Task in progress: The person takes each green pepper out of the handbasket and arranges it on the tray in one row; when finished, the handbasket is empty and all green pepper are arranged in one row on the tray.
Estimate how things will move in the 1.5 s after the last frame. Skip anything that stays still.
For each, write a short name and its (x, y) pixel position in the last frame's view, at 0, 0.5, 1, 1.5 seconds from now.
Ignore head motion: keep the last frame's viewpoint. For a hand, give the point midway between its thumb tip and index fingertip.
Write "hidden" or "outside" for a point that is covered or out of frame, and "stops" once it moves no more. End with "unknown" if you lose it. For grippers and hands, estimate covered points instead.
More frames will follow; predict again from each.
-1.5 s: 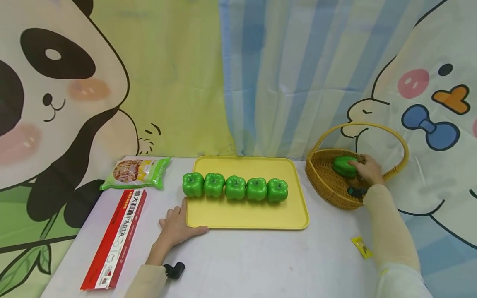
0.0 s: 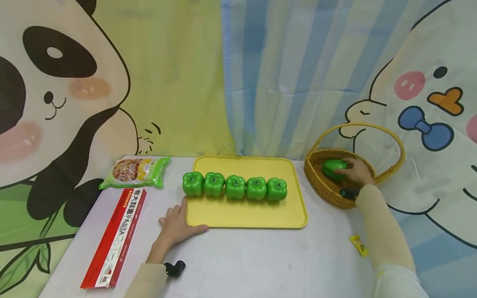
green bell pepper: (334, 170) (343, 169) (341, 170) (322, 178)
right hand: (338, 165) (347, 162) (341, 164) (322, 174)

